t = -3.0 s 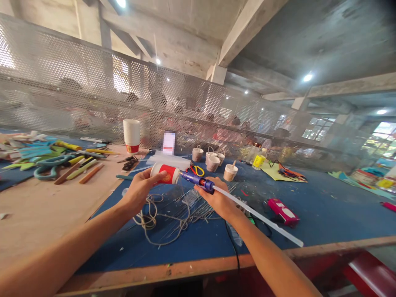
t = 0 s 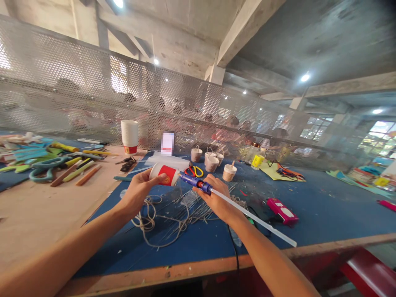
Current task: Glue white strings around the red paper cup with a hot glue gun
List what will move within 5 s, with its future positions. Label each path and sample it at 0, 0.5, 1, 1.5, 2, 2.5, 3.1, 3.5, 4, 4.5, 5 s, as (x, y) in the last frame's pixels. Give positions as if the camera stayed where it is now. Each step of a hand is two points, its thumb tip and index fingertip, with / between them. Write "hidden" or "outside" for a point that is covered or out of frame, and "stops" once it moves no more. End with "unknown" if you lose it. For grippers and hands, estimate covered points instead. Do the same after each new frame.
blue hot glue gun: (197, 183) (199, 181) (200, 180) (205, 174) (208, 178) (208, 179) (208, 181) (207, 181) (203, 185) (208, 185) hidden
right hand: (194, 188)/(201, 188) (196, 187)/(203, 187) (197, 185)/(204, 186) (203, 183)/(205, 184) (205, 182)/(205, 188) (202, 184)/(206, 192) (203, 187)/(209, 193) (203, 185)/(210, 195) (204, 185)/(214, 197) (187, 182)/(189, 186) (184, 181)/(185, 184)

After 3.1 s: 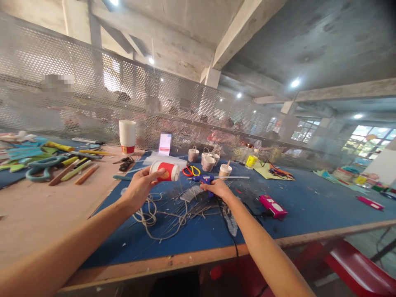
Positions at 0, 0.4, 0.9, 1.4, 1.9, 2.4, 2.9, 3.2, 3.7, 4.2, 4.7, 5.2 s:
red and white paper cup: (165, 172) (166, 172) (166, 172) (167, 170) (167, 174) (171, 178) (172, 179) stops
left hand: (167, 170)/(167, 170) (168, 170)/(167, 171) (169, 171)/(168, 171) (168, 171)/(169, 169) (170, 173)/(170, 174) (173, 176)/(175, 177) (175, 178)/(176, 178) stops
right hand: (200, 185)/(206, 191) (200, 183)/(207, 193) (201, 184)/(211, 195) (187, 180)/(188, 184) (184, 179)/(185, 182) (184, 176)/(184, 179) (184, 176)/(184, 178) (184, 175)/(184, 178) (186, 175)/(186, 177) (187, 174)/(187, 177) stops

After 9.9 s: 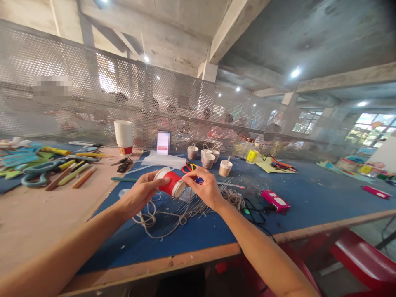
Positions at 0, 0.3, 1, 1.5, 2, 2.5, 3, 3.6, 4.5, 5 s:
red and white paper cup: (170, 182) (170, 183) (170, 182) (166, 176) (164, 174) (155, 175) (161, 179) (157, 175) (154, 172) (154, 172)
blue hot glue gun: (199, 181) (199, 181) (199, 181) (201, 181) (202, 181) (205, 170) (192, 161) (192, 175) (184, 184) (184, 184)
left hand: (172, 178)/(173, 180) (172, 179)/(172, 179) (173, 179)/(172, 180) (167, 174)/(169, 171) (165, 171)/(165, 170) (157, 171)/(157, 171) (162, 176)/(163, 175) (156, 171)/(158, 170) stops
right hand: (184, 178)/(184, 181) (185, 178)/(185, 180) (186, 177)/(185, 177) (193, 170)/(189, 174) (203, 185)/(215, 193) (208, 174)/(210, 180) (194, 170)/(192, 173) (187, 185)/(188, 181) (182, 192)/(188, 188) (183, 192)/(189, 187)

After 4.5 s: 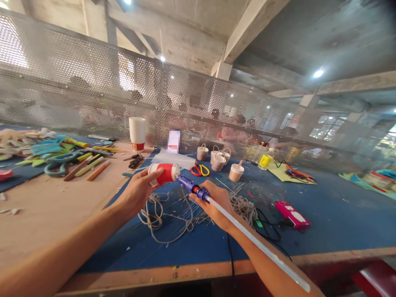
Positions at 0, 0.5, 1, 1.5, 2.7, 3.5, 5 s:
blue hot glue gun: (194, 187) (194, 188) (194, 187) (195, 187) (196, 184) (194, 188) (203, 177)
right hand: (191, 196)/(198, 192) (192, 196)/(199, 191) (192, 195)/(200, 192) (193, 193)/(201, 193) (194, 191)/(201, 191) (193, 194)/(200, 193) (199, 185)/(202, 186)

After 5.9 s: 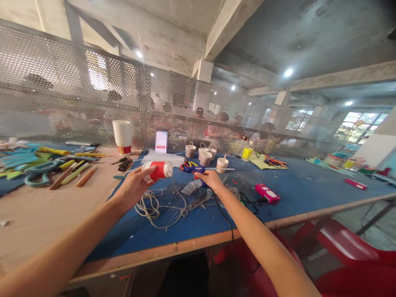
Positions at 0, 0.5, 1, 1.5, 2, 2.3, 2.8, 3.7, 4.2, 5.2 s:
red and white paper cup: (158, 170) (160, 171) (159, 171) (164, 175) (166, 176) stops
left hand: (157, 166)/(157, 166) (159, 167)/(159, 169) (160, 167)/(163, 167) (166, 172)/(168, 170) (169, 174)/(170, 175) stops
right hand: (194, 173)/(201, 181) (195, 176)/(200, 181) (172, 184)/(174, 178) (179, 176)/(179, 177) (179, 175)/(179, 176) (179, 173)/(181, 175) (181, 172)/(182, 174) (182, 171)/(183, 173) (183, 171)/(184, 173) (184, 170)/(186, 173)

